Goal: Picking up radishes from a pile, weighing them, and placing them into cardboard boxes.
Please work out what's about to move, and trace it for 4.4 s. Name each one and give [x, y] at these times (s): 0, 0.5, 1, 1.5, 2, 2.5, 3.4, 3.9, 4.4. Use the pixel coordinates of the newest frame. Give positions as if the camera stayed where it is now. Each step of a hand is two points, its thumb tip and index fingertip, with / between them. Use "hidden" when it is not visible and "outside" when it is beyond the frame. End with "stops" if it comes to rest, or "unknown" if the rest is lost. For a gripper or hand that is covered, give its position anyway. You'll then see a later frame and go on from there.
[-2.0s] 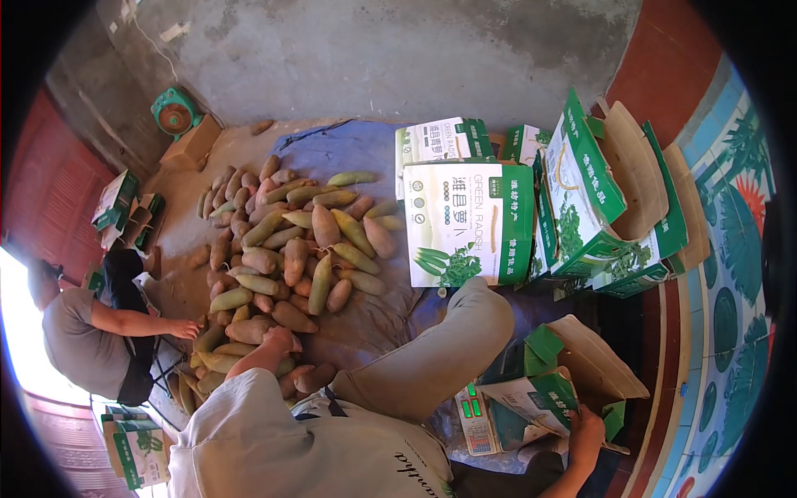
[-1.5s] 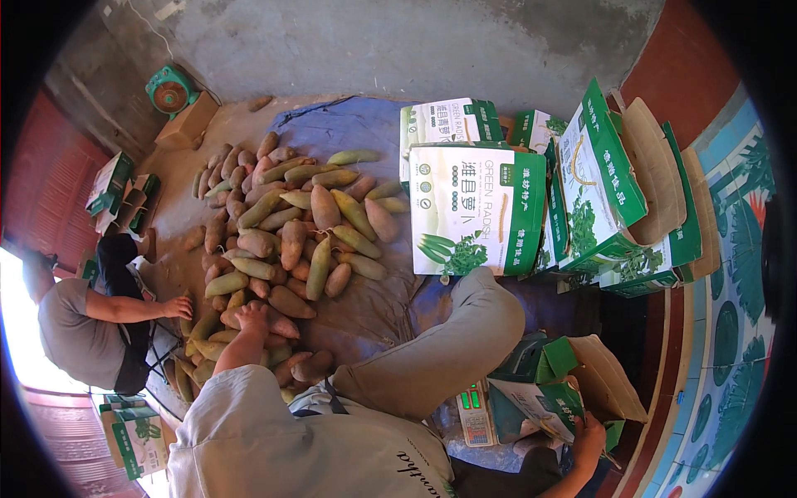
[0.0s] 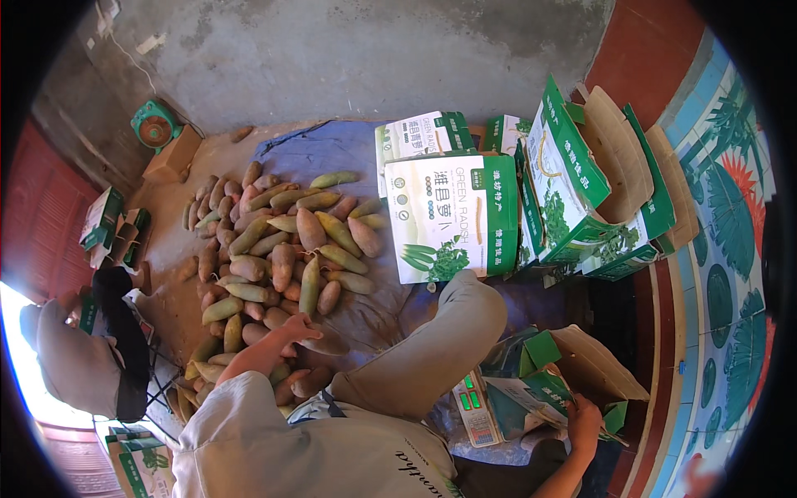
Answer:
thick muddy brown radish: [324, 340] [342, 346] [360, 299] [491, 268] [568, 360] [567, 372] hidden hidden hidden
left hand: [321, 339]/[312, 324] [347, 350]/[343, 327] [365, 313]/[353, 290] [481, 286]/[472, 246] [561, 374]/[574, 336] [570, 378]/[579, 353] [385, 264]/[383, 262] [302, 338]/[297, 336] [282, 377]/[283, 361]
right hand: [571, 406]/[575, 401] [569, 408]/[575, 403] [562, 408]/[568, 401] [559, 409]/[565, 397] [555, 408]/[562, 403] [555, 407]/[561, 404] [561, 406]/[566, 401] [565, 407]/[571, 402] [570, 404]/[577, 399]

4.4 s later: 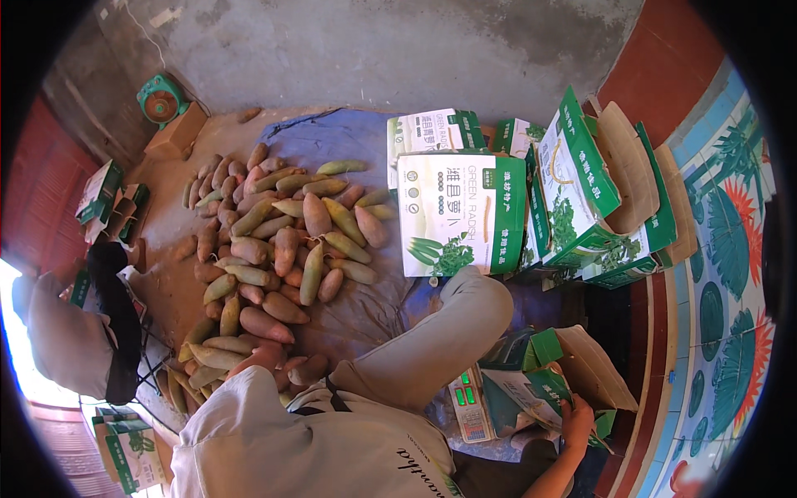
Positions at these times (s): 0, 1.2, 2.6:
left hand: [277, 363]/[279, 347] [293, 341]/[293, 326] [578, 367]/[589, 346]
right hand: [565, 404]/[572, 399] [563, 406]/[568, 403] [550, 405]/[555, 402]

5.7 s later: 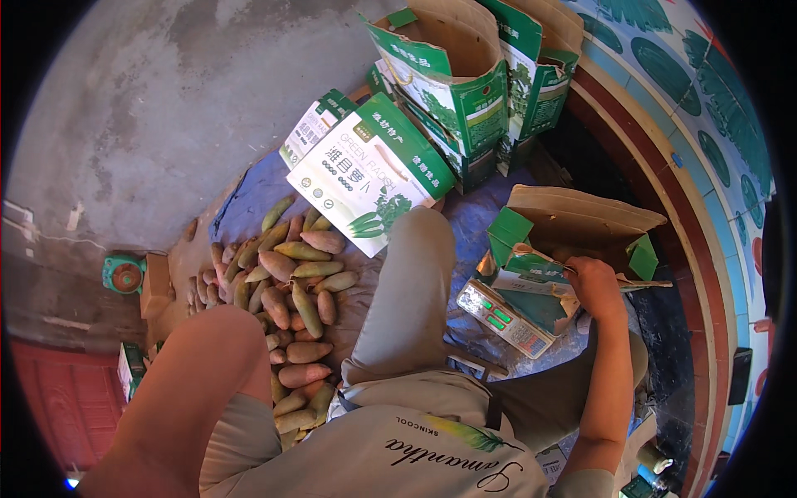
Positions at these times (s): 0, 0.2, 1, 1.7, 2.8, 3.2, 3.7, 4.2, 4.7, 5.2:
long green radish: hidden hidden [323, 406] [323, 406] [330, 366] [330, 234] [523, 190] [559, 241] stops
right hand: [570, 277]/[572, 268] [571, 275]/[572, 266] [585, 263]/[589, 246] [587, 261]/[591, 247] [580, 269]/[583, 256] [576, 273]/[578, 261] [570, 279]/[571, 269] [572, 277]/[573, 269] [573, 270]/[575, 261] [569, 269]/[572, 262]

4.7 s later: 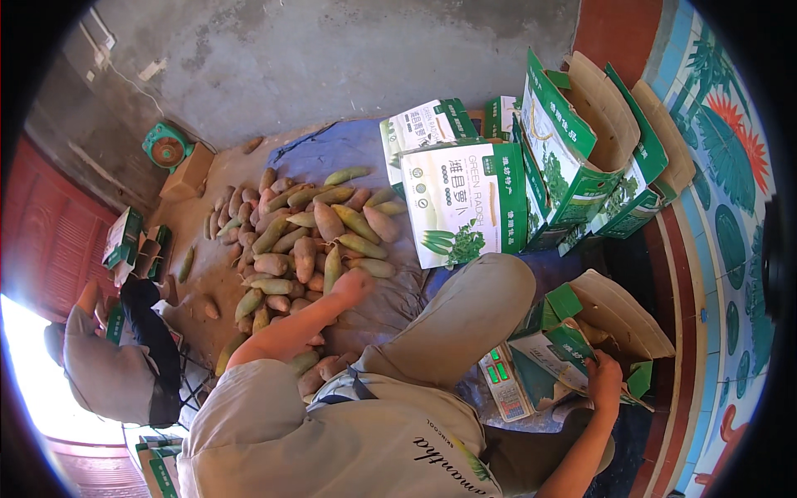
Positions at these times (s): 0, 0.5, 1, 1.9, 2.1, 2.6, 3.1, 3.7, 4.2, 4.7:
plump brown radish: [339, 365] hidden hidden [352, 364] [349, 357] [358, 340] [434, 221] [613, 334] hidden hidden
left hand: [371, 287]/[369, 285] [310, 355]/[315, 341] [322, 372]/[326, 350] [344, 382]/[344, 364] [352, 371]/[340, 357] [358, 353]/[349, 338] [410, 232]/[400, 217] [599, 327]/[599, 305] [486, 258]/[494, 245] [321, 337]/[319, 331]
right hand: [591, 364]/[595, 358] [589, 362]/[593, 358] [590, 365]/[595, 357] [598, 368]/[603, 359] [597, 367]/[603, 357] [592, 369]/[597, 360] [575, 385]/[577, 375] [571, 387]/[575, 377] [584, 382]/[586, 377] [591, 385]/[594, 375]

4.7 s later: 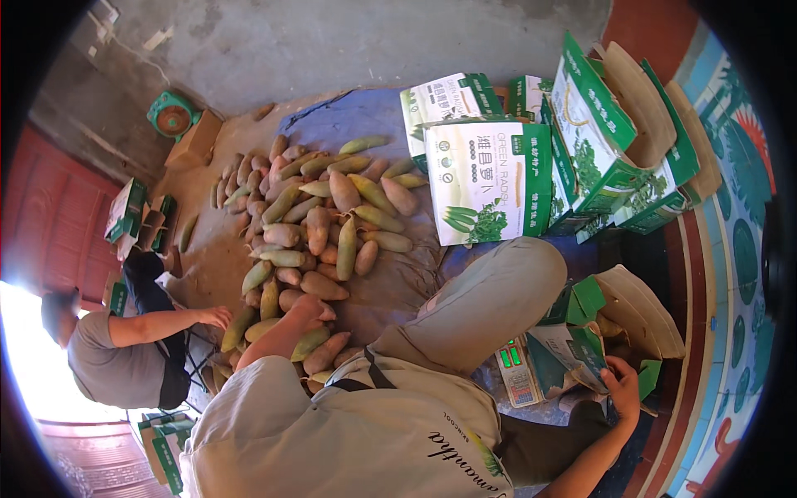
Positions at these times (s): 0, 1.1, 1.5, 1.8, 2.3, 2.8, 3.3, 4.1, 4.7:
long olive-green radish: hidden hidden hidden hidden [351, 293] [372, 298] [385, 228] [608, 309] [607, 327]
left hand: [323, 315]/[321, 308] [292, 337]/[292, 327] [292, 334]/[292, 333] [299, 321]/[295, 307] [349, 278]/[332, 259] [381, 301]/[373, 281] [394, 249]/[382, 232] [616, 305]/[617, 284] [522, 216]/[531, 209]
right hand: [604, 370]/[606, 359] [641, 374]/[639, 369] [637, 375]/[636, 371] [635, 374]/[635, 369] [628, 378]/[629, 375] [623, 381]/[626, 376] [606, 388]/[615, 379] [601, 393]/[608, 381] [604, 392]/[611, 385]

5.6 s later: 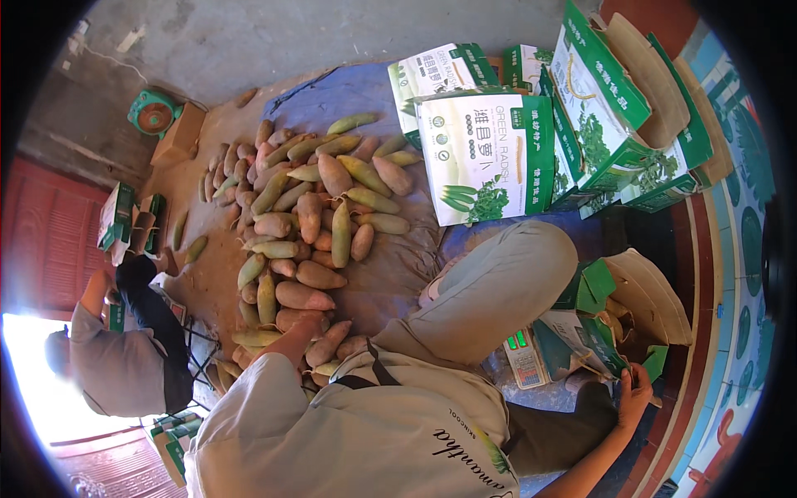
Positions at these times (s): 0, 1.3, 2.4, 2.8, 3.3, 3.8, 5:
thick green radish with root tail: hidden [341, 312] [631, 293] [613, 330] stops
worn open green cardboard box: [610, 324] [617, 326] [623, 336] [627, 333] [626, 338] [625, 337] [632, 338]
left hand: [325, 334]/[325, 315] [358, 302]/[350, 277] [644, 279]/[635, 255] [630, 282]/[630, 271] [516, 185]/[522, 185] [371, 231]/[370, 231] [454, 198]/[460, 192]
right hand: [628, 372]/[632, 370] [628, 371]/[632, 371] [611, 376]/[619, 373] [612, 376]/[621, 372] [613, 376]/[623, 372] [638, 370]/[640, 371] [662, 377]/[660, 378]

